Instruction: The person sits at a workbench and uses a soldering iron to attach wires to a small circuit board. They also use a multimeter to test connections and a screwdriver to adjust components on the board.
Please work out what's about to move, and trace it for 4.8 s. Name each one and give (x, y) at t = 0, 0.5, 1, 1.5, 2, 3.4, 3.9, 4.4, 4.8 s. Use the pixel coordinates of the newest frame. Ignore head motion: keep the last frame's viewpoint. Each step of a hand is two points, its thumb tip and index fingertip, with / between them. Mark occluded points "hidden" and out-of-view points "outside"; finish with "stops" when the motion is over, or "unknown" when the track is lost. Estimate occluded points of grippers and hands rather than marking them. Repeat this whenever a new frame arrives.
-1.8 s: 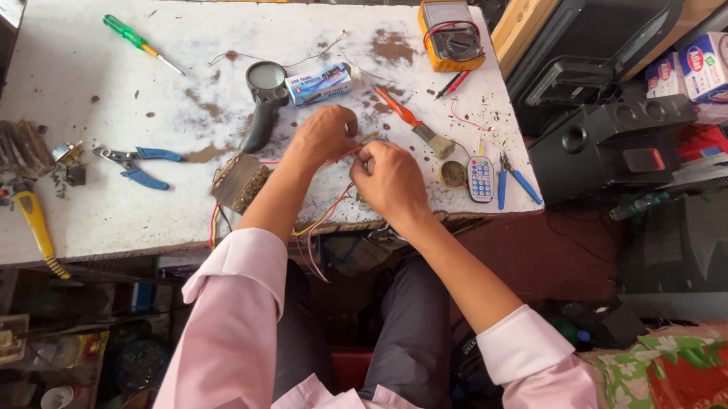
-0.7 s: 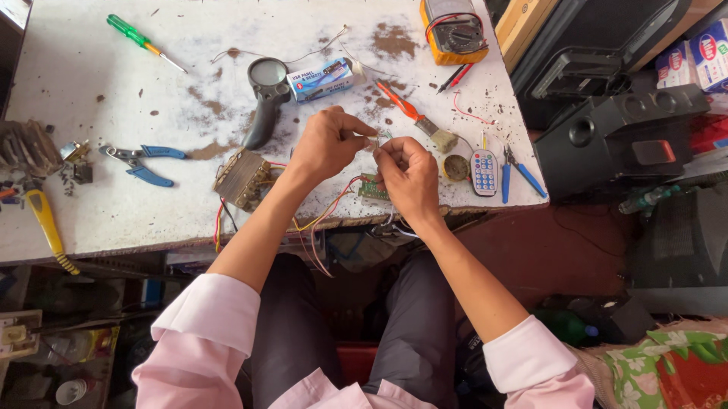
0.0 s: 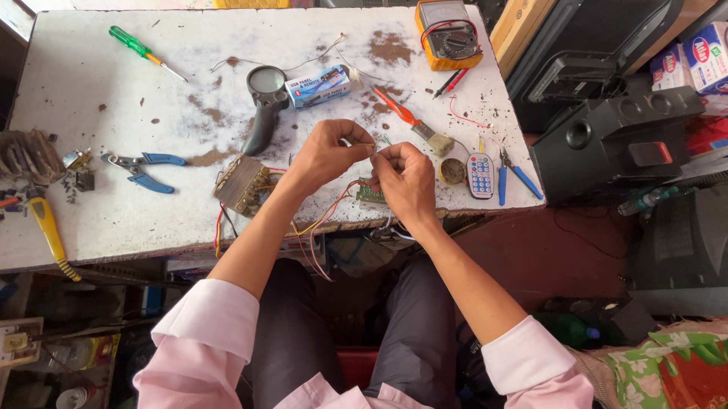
small USB module with white wires: (384, 234) (384, 234) (384, 234) (384, 234) (384, 234) (426, 238) (427, 245) (410, 237) (394, 233)
red and yellow wire pair: (282, 172) (283, 172) (281, 172) (288, 171) (289, 171) (323, 166) stops
left hand: (369, 151)/(369, 145) (371, 150)/(371, 149) (373, 156)/(370, 153) (374, 153)/(366, 151) (374, 155)/(367, 151) (418, 234)/(412, 220) (421, 228)/(424, 233) (404, 229)/(409, 228) (380, 238)/(375, 223)
right hand: (373, 153)/(377, 161) (384, 151)/(384, 145) (390, 155)/(377, 142) (384, 140)/(386, 159) (378, 152)/(390, 153) (425, 236)/(420, 233) (436, 238)/(433, 235) (417, 209)/(418, 203) (404, 195)/(405, 193)

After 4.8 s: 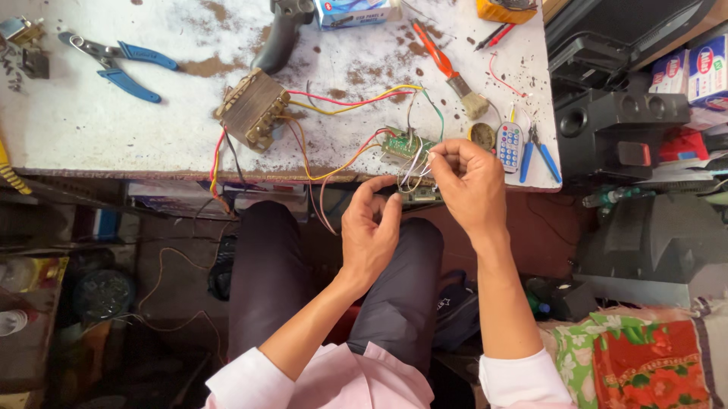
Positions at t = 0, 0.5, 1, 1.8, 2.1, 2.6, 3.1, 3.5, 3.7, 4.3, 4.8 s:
left hand: (398, 197)/(394, 180) (415, 198)/(410, 177) (411, 192)/(407, 183) (412, 192)/(409, 180) (411, 192)/(407, 179) (406, 204)/(398, 187) (404, 219)/(397, 205) (403, 227)/(393, 213) (405, 224)/(389, 209) (402, 206)/(391, 194) (398, 199)/(397, 189)
right hand: (432, 154)/(432, 153) (432, 153)/(431, 150) (421, 141)/(425, 146) (416, 141)/(420, 146) stops

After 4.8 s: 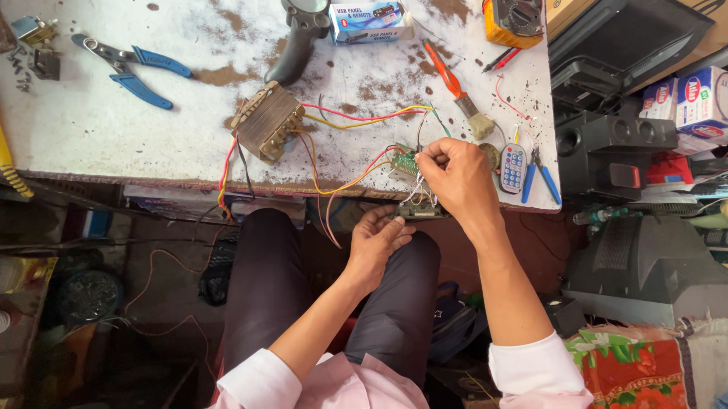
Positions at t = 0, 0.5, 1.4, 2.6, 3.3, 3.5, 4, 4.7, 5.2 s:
small USB module with white wires: (419, 211) (413, 216) (413, 216) (416, 226) (420, 225) (419, 224) (419, 224) (411, 215) (402, 209)
left hand: (402, 214)/(400, 203) (394, 214)/(395, 209) (393, 214)/(395, 208) (390, 211)/(391, 217) (395, 211)/(395, 217) (395, 211)/(395, 217) (395, 212)/(395, 218) (391, 211)/(393, 204) (390, 229)/(384, 210)
right hand: (420, 156)/(425, 158) (419, 156)/(424, 160) (420, 157)/(424, 161) (418, 161)/(420, 159) (419, 158)/(423, 158) (420, 159)/(422, 158) (419, 163)/(421, 159) (468, 181)/(463, 182) (464, 219)/(466, 206)

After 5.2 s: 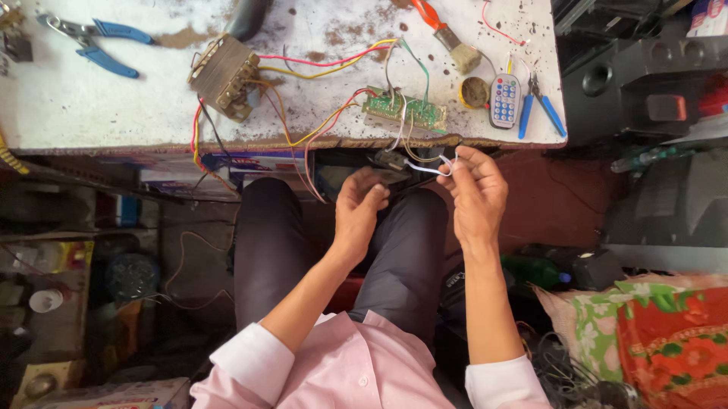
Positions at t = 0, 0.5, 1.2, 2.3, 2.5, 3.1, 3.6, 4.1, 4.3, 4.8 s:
yellow soldering iron: (5, 153) (5, 153) (5, 153) (5, 153) (5, 153) (122, 224) (542, 192) (504, 170) (496, 162) (492, 149)
small USB module with white wires: (391, 161) (400, 165) (426, 184) (386, 158) (386, 158) (386, 158) (386, 158) (397, 152) stops
left hand: (380, 182)/(375, 165) (425, 181)/(424, 177) (414, 179)/(416, 177) (293, 187)/(293, 202) (34, 161)/(18, 165) (167, 301)/(159, 299) (432, 189)/(417, 171) (408, 144)/(390, 140) (400, 140)/(391, 142) (400, 116)/(389, 123)
right hand: (457, 164)/(459, 151) (434, 185)/(436, 167) (440, 182)/(444, 171) (473, 202)/(479, 192) (491, 199)/(491, 198) (281, 257)/(273, 241) (589, 220)/(567, 198) (510, 182)/(519, 162) (497, 172)/(500, 154) (490, 159)/(487, 141)

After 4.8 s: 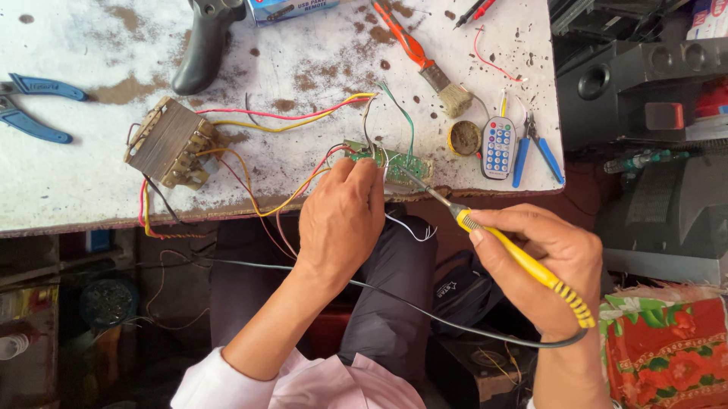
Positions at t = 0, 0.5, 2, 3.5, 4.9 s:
yellow soldering iron: (483, 231) (485, 226) (479, 219) (480, 218) (461, 224)
small USB module with white wires: (382, 204) (385, 207) (374, 201) (366, 200) (367, 201)
left hand: (381, 177)/(369, 184) (381, 176)/(371, 179) (385, 197)/(373, 199) (379, 191)/(370, 186) (381, 189)/(374, 185)
right hand: (481, 235)/(478, 214) (481, 219)/(477, 215) (471, 205)/(467, 201) (479, 207)/(475, 199) (454, 215)/(450, 199)

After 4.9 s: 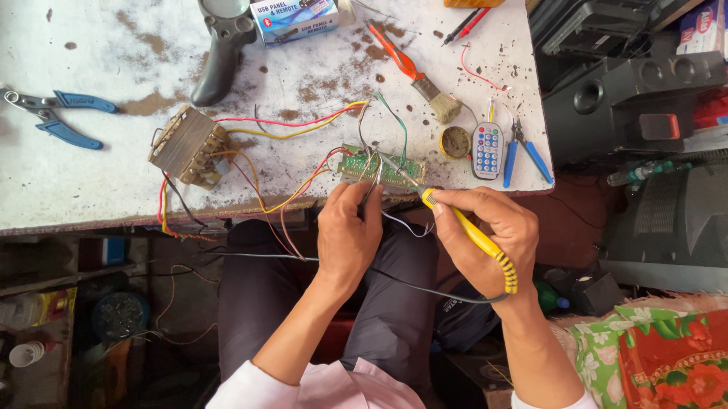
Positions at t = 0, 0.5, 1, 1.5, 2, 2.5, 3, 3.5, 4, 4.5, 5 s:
yellow soldering iron: (448, 211) (451, 210) (449, 209) (480, 218) (467, 214) (462, 211) (463, 211) (474, 197) (519, 219) (532, 256) (491, 295)
small USB module with white wires: (366, 202) (370, 201) (370, 197) (369, 201) (367, 201) (367, 201) (367, 200) (365, 198) (356, 212) (352, 279) (252, 286)
left hand: (377, 189)/(372, 185) (381, 187)/(378, 179) (379, 177)/(375, 167) (376, 184)/(373, 174) (377, 181)/(374, 171) (379, 182)/(376, 172) (378, 181)/(375, 173) (380, 178)/(375, 172) (373, 201)/(366, 199) (360, 273)/(356, 268) (220, 302)/(218, 299)
right hand: (443, 206)/(438, 191) (444, 205)/(441, 192) (442, 206)/(439, 191) (479, 210)/(477, 199) (467, 202)/(464, 198) (457, 205)/(456, 196) (461, 199)/(456, 193) (475, 181)/(470, 183) (535, 217)/(529, 215) (556, 264)/(547, 257) (519, 313)/(507, 294)

